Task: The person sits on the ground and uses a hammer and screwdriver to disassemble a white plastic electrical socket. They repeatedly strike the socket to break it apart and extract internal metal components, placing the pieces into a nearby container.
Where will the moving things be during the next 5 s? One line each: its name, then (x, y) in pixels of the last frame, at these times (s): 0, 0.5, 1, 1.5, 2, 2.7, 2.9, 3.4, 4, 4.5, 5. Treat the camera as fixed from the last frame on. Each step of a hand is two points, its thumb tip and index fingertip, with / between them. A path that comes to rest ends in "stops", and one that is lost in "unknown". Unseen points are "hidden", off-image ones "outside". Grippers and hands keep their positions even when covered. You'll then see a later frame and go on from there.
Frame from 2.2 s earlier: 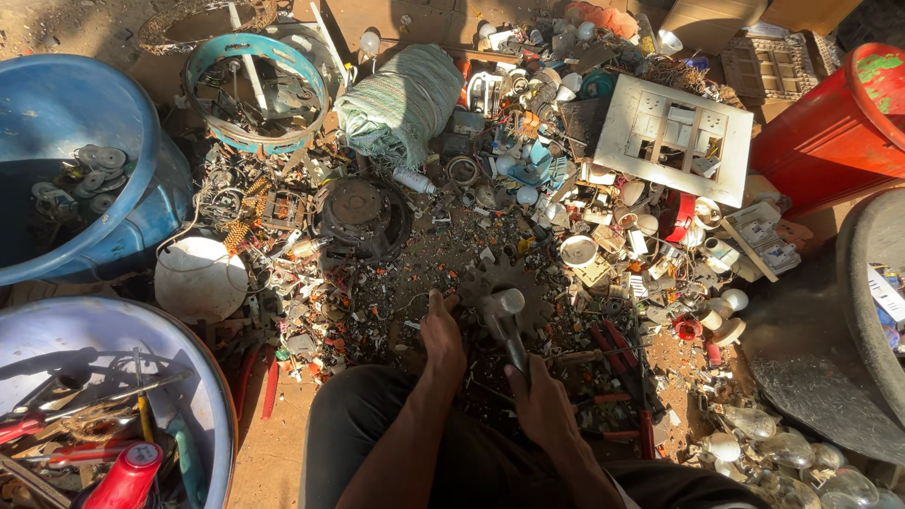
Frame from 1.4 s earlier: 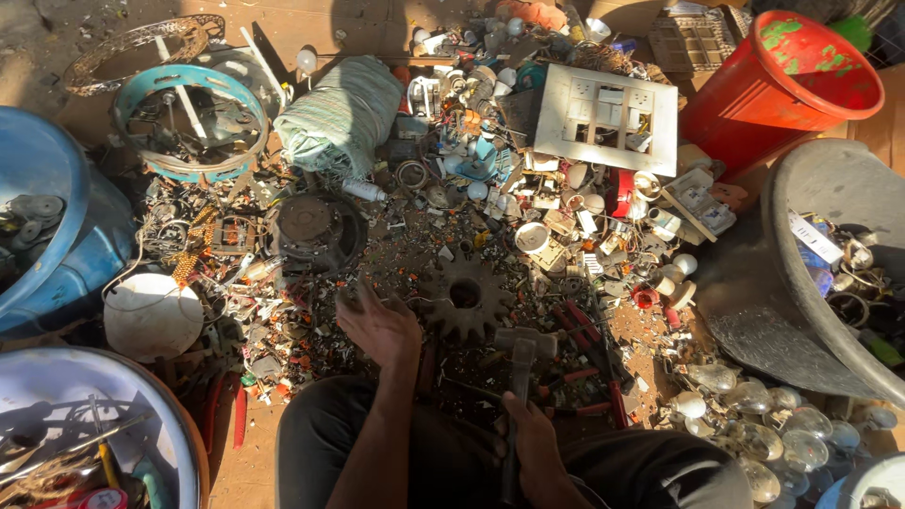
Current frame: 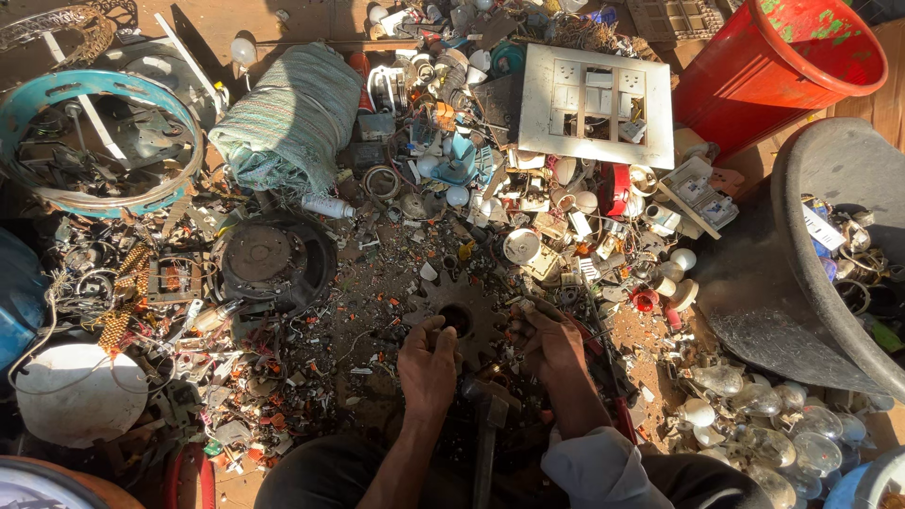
metal hammer: (489, 428) (489, 428) (489, 428) (489, 428) (480, 426) (500, 354) (492, 358) (490, 360) (515, 350) (510, 346) (481, 358)
small white plastic socket piece: hidden hidden (458, 261) (447, 329) (448, 340) (453, 351) stops
left hand: (448, 332)/(439, 319) (408, 322)/(379, 304) (427, 312)/(426, 306) (453, 329)/(451, 333) (454, 356)/(448, 337) (456, 361)/(444, 334) (456, 362)/(451, 347) (452, 359)/(438, 329) (453, 357)/(437, 326) (448, 359)/(434, 325) (448, 366)/(436, 327)
right hand: (531, 305)/(527, 296) (475, 265)/(469, 253) (455, 276)/(457, 251) (514, 391)/(517, 371) (466, 455)/(488, 463) (505, 404)/(513, 396) (495, 406)/(503, 411) (495, 400)/(499, 403) (515, 402)/(511, 397) (513, 397)/(506, 404) (497, 400)/(502, 410)

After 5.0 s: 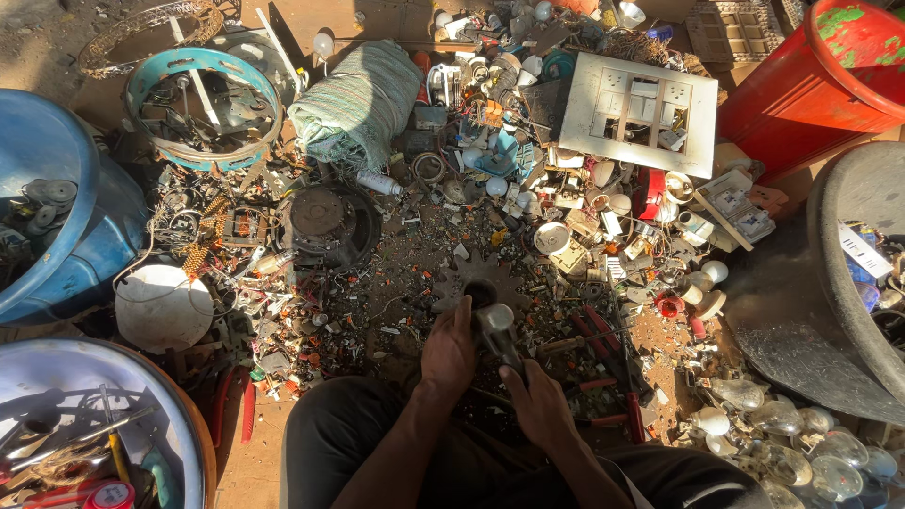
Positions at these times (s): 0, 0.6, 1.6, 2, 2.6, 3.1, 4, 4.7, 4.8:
metal hammer: (502, 339) (516, 334) (525, 402) (509, 406) stops
small white plastic socket piece: (471, 320) (481, 317) (477, 327) (527, 381) hidden hidden (523, 329) stops
left hand: (470, 335)/(463, 298) (476, 330)/(476, 289) (483, 331)/(481, 319) (514, 378)/(515, 361) (478, 318)/(471, 315) (484, 316)/(476, 305) (508, 329)/(521, 327) (505, 328)/(516, 323) (506, 330)/(516, 321)
right hand: (510, 367)/(515, 380) (519, 366)/(516, 374) (505, 412)/(515, 426) (538, 387)/(540, 365) (590, 307)/(594, 303) (579, 292)/(598, 288) (538, 357)/(560, 328) (533, 353)/(538, 334) (539, 349)/(537, 331)

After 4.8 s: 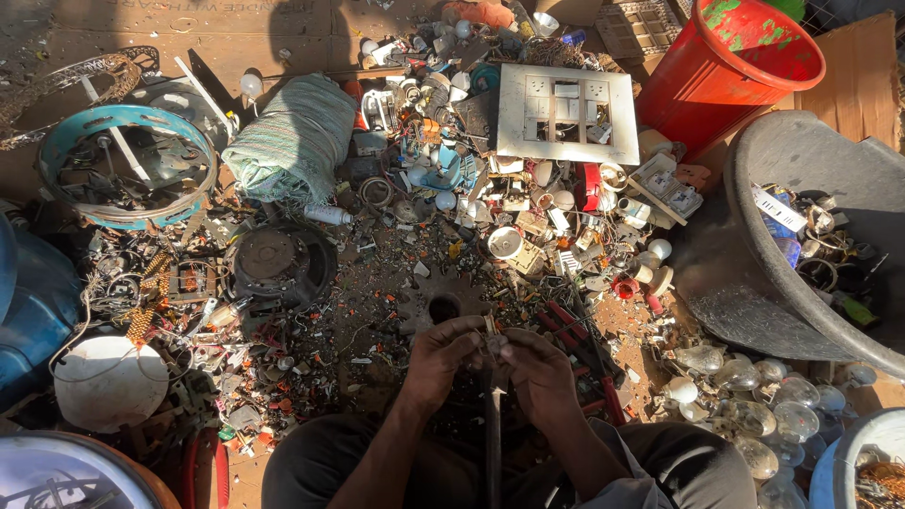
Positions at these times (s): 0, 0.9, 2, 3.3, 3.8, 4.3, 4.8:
long red-handled cutters: (591, 356) (591, 356) (591, 356) (591, 356) (591, 356) (618, 345) (624, 320)
left hand: (475, 336)/(484, 325) (486, 346)/(492, 336) (426, 344)/(413, 330) (453, 331)/(441, 315) (455, 333)/(444, 315) (480, 362)/(463, 348) (513, 437)/(502, 414)
right hand: (510, 349)/(505, 332) (510, 345)/(495, 333) outside (567, 326)/(575, 324) (546, 324)/(561, 315) (603, 305)/(612, 292) (596, 342)/(595, 330)

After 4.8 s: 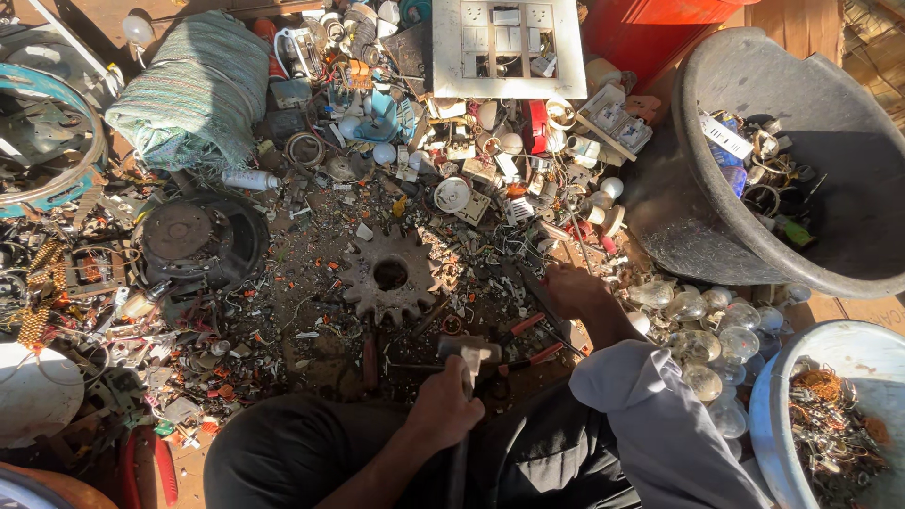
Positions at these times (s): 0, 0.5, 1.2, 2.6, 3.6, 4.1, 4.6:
metal hammer: (464, 385) (486, 393) (419, 367) stops
left hand: (475, 403)/(463, 381) (490, 428)/(480, 399) (445, 366)/(435, 338) (420, 310)/(409, 306) (422, 313)/(409, 301) (424, 314)/(412, 308) (420, 312)/(409, 302)
right hand: (554, 296)/(553, 284) (515, 283)/(516, 268) (492, 305)/(490, 298) (486, 297)/(478, 284) (489, 275)/(495, 276) (484, 280)/(492, 280) (641, 94)/(633, 100)

